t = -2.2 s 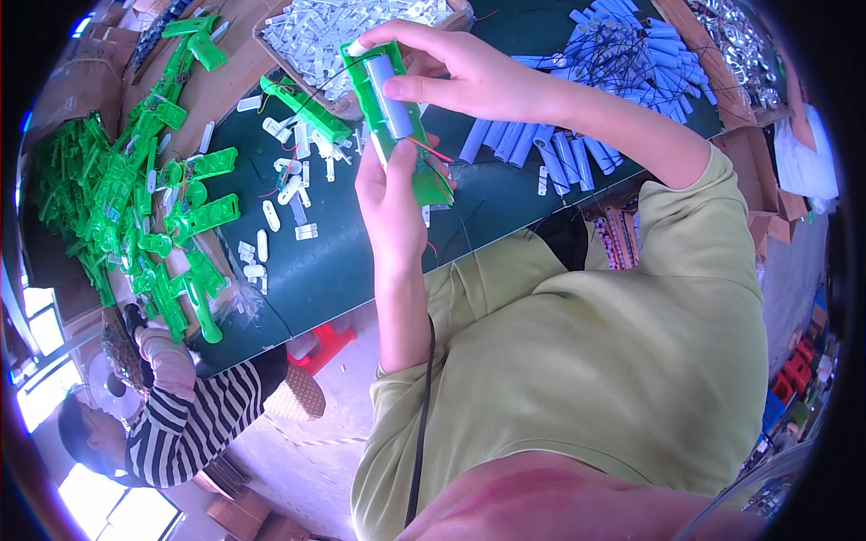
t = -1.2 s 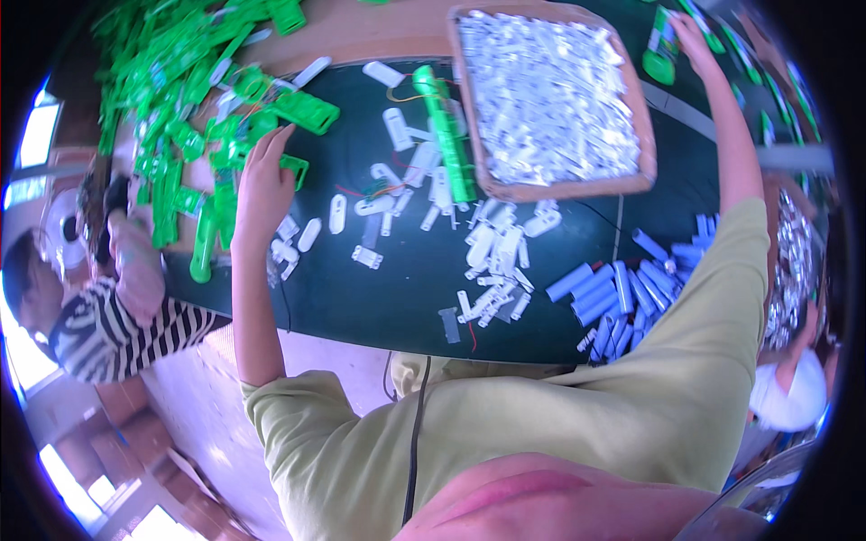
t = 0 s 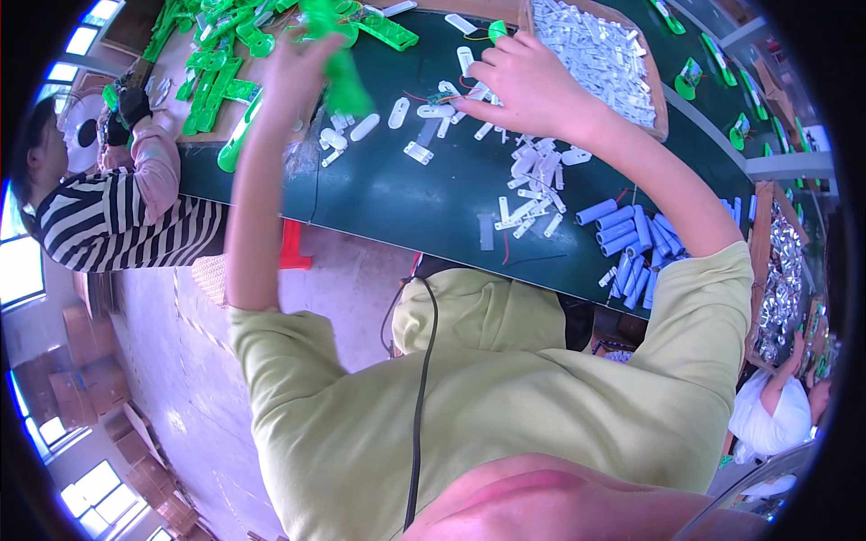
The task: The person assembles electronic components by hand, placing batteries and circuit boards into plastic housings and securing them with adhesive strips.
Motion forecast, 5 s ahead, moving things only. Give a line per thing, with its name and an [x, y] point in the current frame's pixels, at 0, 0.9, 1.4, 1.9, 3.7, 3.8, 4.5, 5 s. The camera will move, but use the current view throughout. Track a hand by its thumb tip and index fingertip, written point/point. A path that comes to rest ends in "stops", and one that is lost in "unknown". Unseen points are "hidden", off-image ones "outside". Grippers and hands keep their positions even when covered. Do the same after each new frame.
green plastic housing with wires: [334, 57] [529, 37] [666, 115] [681, 135] [633, 233] [632, 226] [621, 217] [621, 180]
left hand: [344, 36]/[311, 31] [519, 32]/[524, 29] outside/[660, 35] [587, 65]/[607, 69] [607, 238]/[610, 190] [606, 232]/[609, 185] [590, 227]/[598, 184] [591, 182]/[592, 151]
right hand: [470, 103]/[482, 76] [549, 81]/[532, 52] [647, 185]/[647, 115] [747, 284]/[738, 221] [695, 248]/[670, 217] [671, 244]/[655, 221] [606, 220]/[598, 210] [595, 211]/[603, 220]

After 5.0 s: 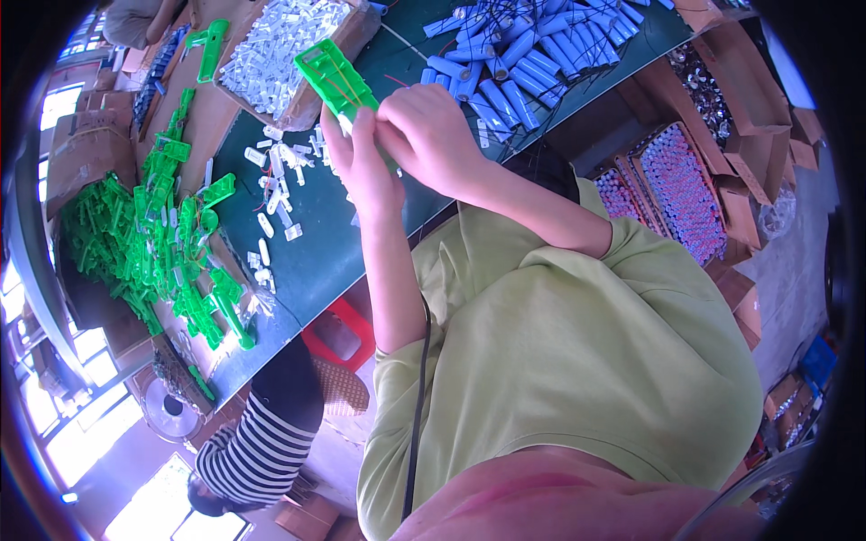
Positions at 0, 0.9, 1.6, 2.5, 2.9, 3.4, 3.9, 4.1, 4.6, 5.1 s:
green plastic housing with wires: [344, 95] [337, 122] [339, 123] [336, 130] [302, 149] [299, 157] [294, 156] [301, 157] [319, 144] [284, 185]
blue cylindrical battery: hidden [378, 24] [337, 104] [334, 114] [294, 140] [295, 148] [291, 149] [301, 151] [323, 133] [277, 178]
small white plastic strip: hidden hidden hidden hidden hidden hidden [282, 85] [293, 94] [286, 94] [336, 96]
left hand: [356, 114]/[341, 93] [354, 134]/[337, 107] [365, 137]/[341, 108] [355, 142]/[333, 116] [313, 168]/[298, 142] [310, 172]/[297, 150] [312, 177]/[286, 149] [325, 180]/[293, 151] [346, 163]/[314, 136] [302, 194]/[279, 179]
right hand: [376, 127]/[386, 124] [363, 8]/[346, 1] [329, 95]/[320, 75] [325, 106]/[319, 69] [317, 32]/[309, 33] [305, 41]/[304, 34] [291, 82]/[289, 86] [292, 93]/[310, 100] [293, 96]/[304, 101] [341, 91]/[348, 86]

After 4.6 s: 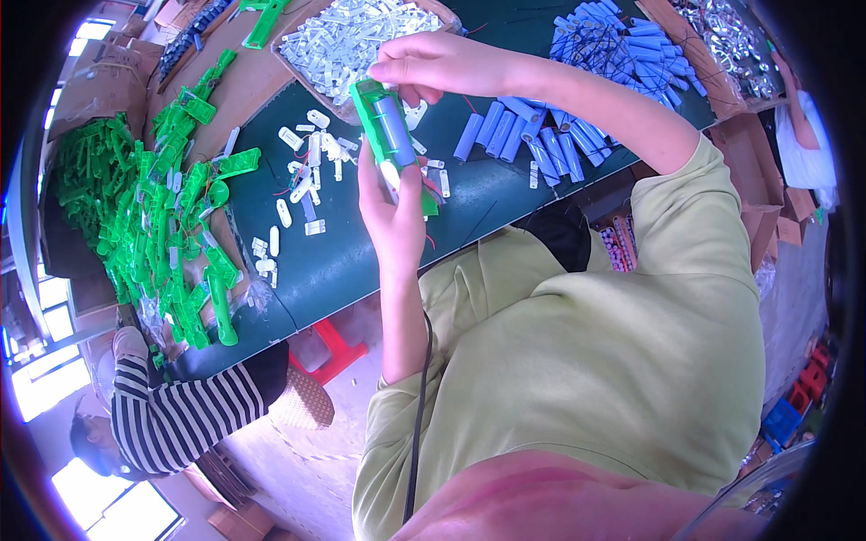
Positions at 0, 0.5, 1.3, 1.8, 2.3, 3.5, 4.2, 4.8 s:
green plastic housing with wires: [390, 141] [328, 172] [337, 179] [384, 170] [391, 167] [477, 15] outside outside
green plastic housing with wires: [231, 165] [231, 165] [231, 165] [231, 165] [231, 165] [231, 165] [213, 111] [207, 70]
green plastic housing with wires: hidden hidden hidden hidden hidden hidden [248, 143] [282, 140]
blue cylindrical battery: [394, 131] [324, 162] [337, 169] [390, 159] [396, 155] outside hidden hidden
small white plastic strip: [375, 78] [409, 99] hidden hidden hidden hidden hidden hidden
small white plastic strip: hidden hidden [414, 130] [366, 135] [374, 109] hidden hidden hidden
left hand: [411, 167]/[380, 132] [348, 187]/[323, 164] [355, 195]/[338, 172] [401, 187]/[374, 153] [408, 191]/[379, 155] [360, 150]/[319, 116] [214, 100]/[196, 97] [168, 89]/[219, 32]
right hand: [384, 83]/[389, 93] [416, 96]/[422, 93] [444, 136]/[420, 134] [376, 125]/[358, 117] [392, 106]/[377, 78] outside outside [276, 27]/[263, 75]

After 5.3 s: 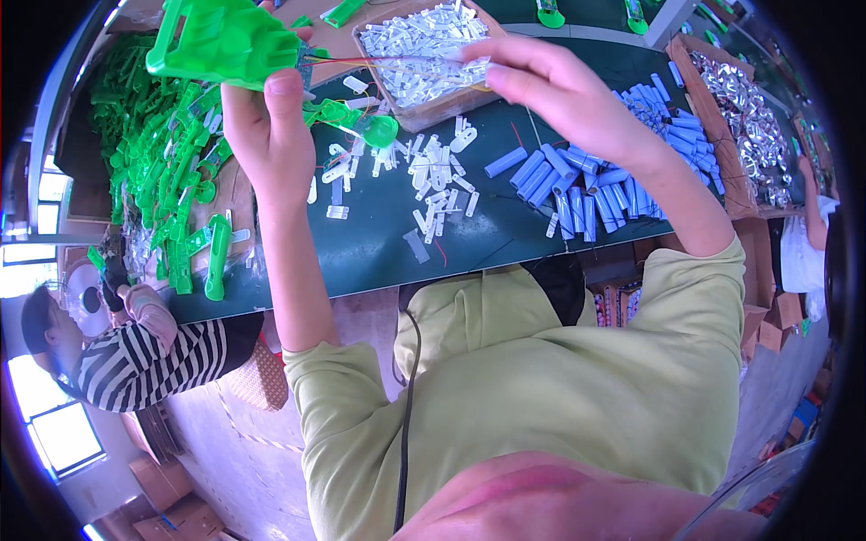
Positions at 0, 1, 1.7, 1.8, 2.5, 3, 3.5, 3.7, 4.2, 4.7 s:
green plastic housing with wires: [237, 43] [382, 98] [383, 103] [394, 105] [471, 136] [461, 150] [447, 148] [432, 148] [418, 129] [450, 142]
left hand: [283, 60]/[280, 29] [332, 78]/[406, 71] [345, 101]/[406, 89] [354, 105]/[411, 93] [440, 141]/[451, 158] [413, 132]/[480, 156] [404, 143]/[453, 143] [390, 140]/[439, 138] [380, 123]/[419, 114] [447, 152]/[450, 126]
right hand: [484, 78]/[455, 69] outside outside outside [472, 28]/[449, 42] [475, 95]/[466, 72] [495, 124]/[464, 97] [499, 116]/[478, 109] [483, 182]/[476, 168] [456, 146]/[462, 144]

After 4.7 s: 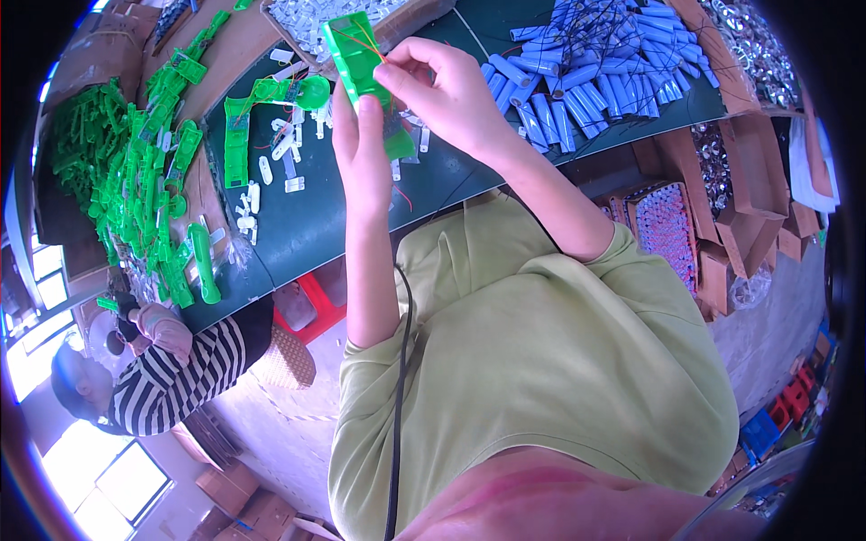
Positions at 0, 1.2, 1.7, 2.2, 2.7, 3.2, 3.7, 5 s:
green plastic housing with wires: [365, 81] [350, 107] [357, 106] [363, 107] [353, 110] [304, 115] [305, 118] [338, 105]
blue cylindrical battery: hidden hidden [377, 84] [379, 89] [368, 101] [324, 110] [327, 107] [356, 93]
left hand: [366, 94]/[367, 66] [365, 124]/[362, 93] [392, 124]/[370, 87] [393, 124]/[379, 94] [386, 129]/[377, 104] [337, 135]/[334, 113] [340, 135]/[337, 112] [367, 126]/[371, 101]
right hand: [376, 84]/[386, 79] [454, 83]/[423, 81] [366, 73]/[361, 50] [366, 68]/[371, 54] [359, 77]/[356, 39] [355, 17]/[361, 9] outside [342, 47]/[333, 26]

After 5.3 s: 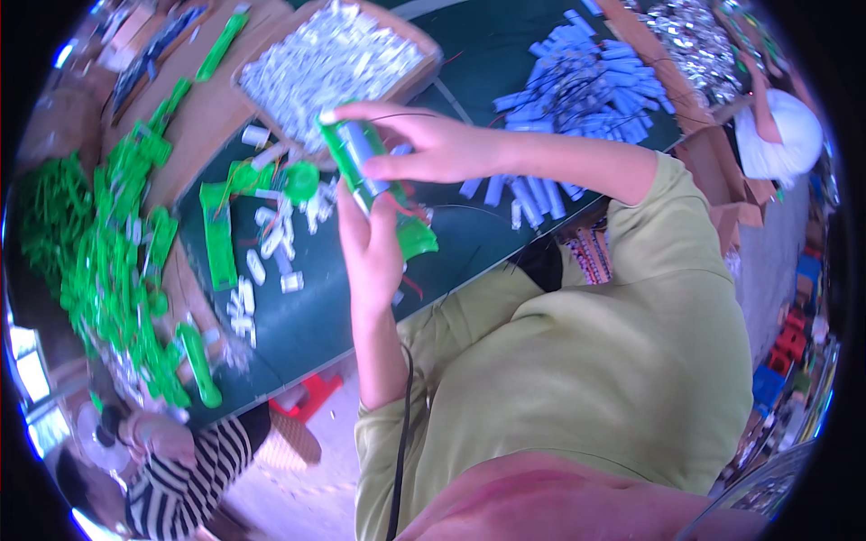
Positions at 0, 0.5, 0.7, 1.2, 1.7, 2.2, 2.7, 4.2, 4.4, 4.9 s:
green plastic housing with wires: [374, 179] outside outside outside hidden hidden hidden hidden hidden hidden
green plastic housing with wires: [218, 233] [218, 233] [223, 225] [249, 175] [408, 43] [318, 74] [210, 116] [396, 149] [349, 146] [334, 138]
blue cylindrical battery: [363, 157] outside hidden hidden hidden hidden hidden hidden hidden hidden
left hand: [382, 194]/[376, 164] [226, 211]/[192, 206] [237, 235]/[205, 232] [221, 171]/[229, 148] [332, 150]/[313, 115] [317, 124]/[393, 57] [261, 181]/[254, 112] [375, 175]/[380, 134] [332, 178]/[351, 132] [332, 161]/[315, 124]
right hand: [367, 175]/[329, 127] outside outside [337, 97]/[307, 70] [426, 50]/[402, 23] [473, 193]/[396, 122] [457, 178]/[425, 170] [448, 21]/[394, 53] [485, 42]/[443, 45] [434, 156]/[434, 143]

